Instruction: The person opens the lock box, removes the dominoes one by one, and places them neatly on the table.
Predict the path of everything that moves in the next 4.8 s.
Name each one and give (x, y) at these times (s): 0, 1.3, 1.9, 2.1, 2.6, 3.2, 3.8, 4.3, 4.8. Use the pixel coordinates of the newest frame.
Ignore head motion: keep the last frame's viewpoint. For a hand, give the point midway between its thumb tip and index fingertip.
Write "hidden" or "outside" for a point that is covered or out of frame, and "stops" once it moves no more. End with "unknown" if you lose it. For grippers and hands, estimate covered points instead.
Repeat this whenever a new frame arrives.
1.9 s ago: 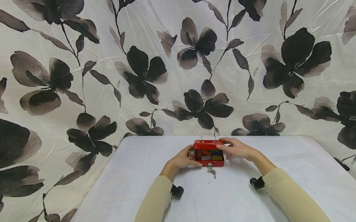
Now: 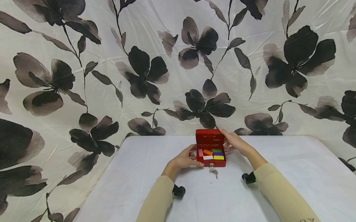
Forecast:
right hand: (213, 132) (216, 133) (216, 134) (216, 134) (218, 140) (216, 147) (212, 152) (211, 155) (212, 157)

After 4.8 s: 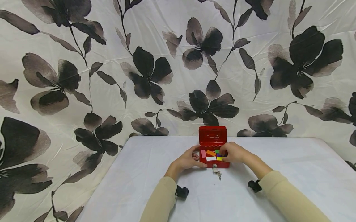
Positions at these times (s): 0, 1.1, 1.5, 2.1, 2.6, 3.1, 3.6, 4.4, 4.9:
right hand: (215, 158) (215, 158) (214, 157) (215, 159) (215, 159) (213, 158) (212, 158) (207, 158) (209, 157)

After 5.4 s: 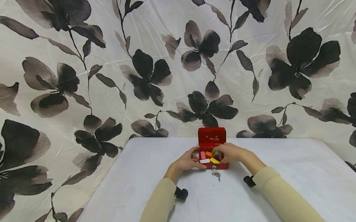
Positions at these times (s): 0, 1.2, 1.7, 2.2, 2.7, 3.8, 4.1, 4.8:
yellow domino: (215, 161) (210, 160) (210, 159) (210, 157) (209, 155) (217, 153) (219, 152) (229, 151)
right hand: (210, 159) (204, 159) (204, 159) (203, 158) (203, 156) (209, 153) (213, 153) (222, 151)

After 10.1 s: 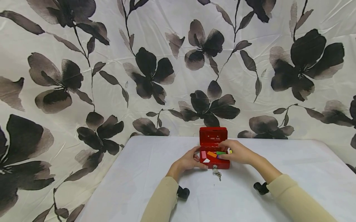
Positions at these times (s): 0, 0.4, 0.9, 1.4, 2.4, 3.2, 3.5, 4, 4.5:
right hand: (213, 152) (207, 152) (203, 154) (202, 157) stops

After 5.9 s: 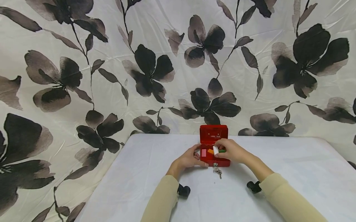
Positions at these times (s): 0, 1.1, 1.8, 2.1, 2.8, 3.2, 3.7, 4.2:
white domino: (216, 150) (236, 148) (242, 150) stops
right hand: (209, 151) (228, 148) (234, 151) stops

